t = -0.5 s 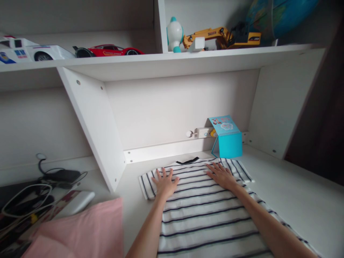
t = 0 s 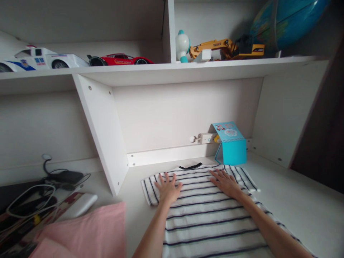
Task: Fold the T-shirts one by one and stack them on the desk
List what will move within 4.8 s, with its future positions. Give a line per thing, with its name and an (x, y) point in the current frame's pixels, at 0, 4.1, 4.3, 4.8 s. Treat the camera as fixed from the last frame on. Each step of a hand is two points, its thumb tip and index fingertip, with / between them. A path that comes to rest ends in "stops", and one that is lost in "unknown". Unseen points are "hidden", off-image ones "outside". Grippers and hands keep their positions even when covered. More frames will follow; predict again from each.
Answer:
white T-shirt with black stripes: (211, 214) hidden (235, 235) (224, 249)

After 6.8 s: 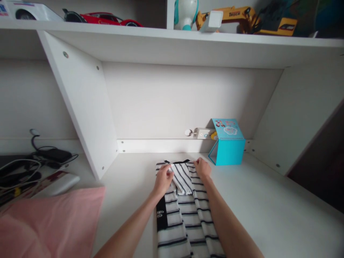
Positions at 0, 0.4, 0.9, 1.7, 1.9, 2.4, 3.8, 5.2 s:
white T-shirt with black stripes: (187, 211) (186, 211) (191, 224) outside outside hidden (250, 214) outside
left hand: (172, 173)/(172, 166) (179, 179)/(176, 168) (180, 180)/(174, 167) outside/(203, 236) outside outside (172, 172)/(178, 164) (142, 235)/(152, 223)
right hand: (194, 162)/(197, 161) (190, 162)/(193, 162) (186, 181)/(187, 171) outside outside unknown

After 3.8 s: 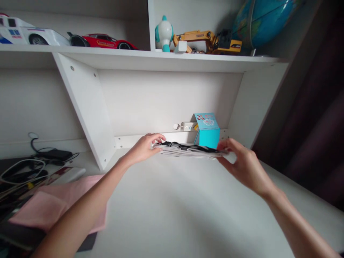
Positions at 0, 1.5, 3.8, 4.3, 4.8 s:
white T-shirt with black stripes: (189, 150) (194, 209) (284, 194) stops
pink T-shirt: (60, 204) (60, 204) hidden (71, 204) (120, 149)
left hand: (160, 149)/(164, 144) (143, 198)/(149, 191) unknown
right hand: (216, 157)/(216, 153) (198, 223)/(198, 201) (231, 209)/(227, 201) stops

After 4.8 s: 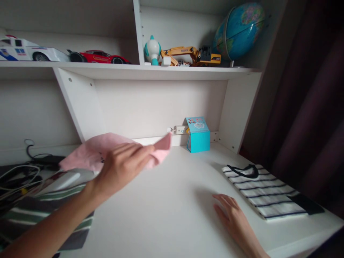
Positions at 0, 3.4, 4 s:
pink T-shirt: (110, 150) hidden (177, 198)

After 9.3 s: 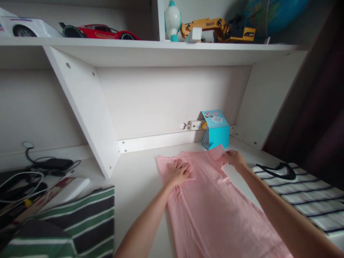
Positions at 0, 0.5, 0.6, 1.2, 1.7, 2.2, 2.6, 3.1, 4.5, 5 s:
pink T-shirt: (218, 208) (201, 218) (202, 219) (205, 217) (200, 214) (198, 208) (192, 201) (193, 203) (201, 220) (211, 230)
left hand: (188, 171)/(188, 164) (171, 158)/(171, 155) (173, 159)/(171, 155) (173, 158)/(176, 157) (175, 159)/(170, 158) (174, 167)/(174, 165) (174, 172)/(173, 165) (174, 173)/(171, 172) (183, 174)/(176, 163) outside
right hand: (219, 153)/(222, 153) (182, 186)/(176, 179) (188, 193)/(182, 182) (257, 238)/(253, 240) (239, 238)/(224, 233) (206, 170)/(198, 171) (185, 162)/(183, 155) (181, 163)/(185, 155) outside/(245, 253) unknown

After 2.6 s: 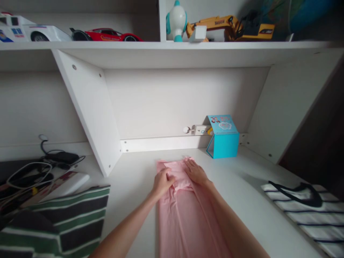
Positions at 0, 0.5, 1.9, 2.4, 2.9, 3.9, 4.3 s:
pink T-shirt: (188, 214) (189, 216) (195, 239) (202, 256) outside (193, 208) (211, 166)
left hand: (172, 178)/(172, 170) (171, 179)/(169, 178) (181, 182)/(176, 169) outside outside (163, 178)/(166, 179) (170, 151)/(173, 144)
right hand: (185, 168)/(184, 161) (181, 170)/(186, 161) outside unknown

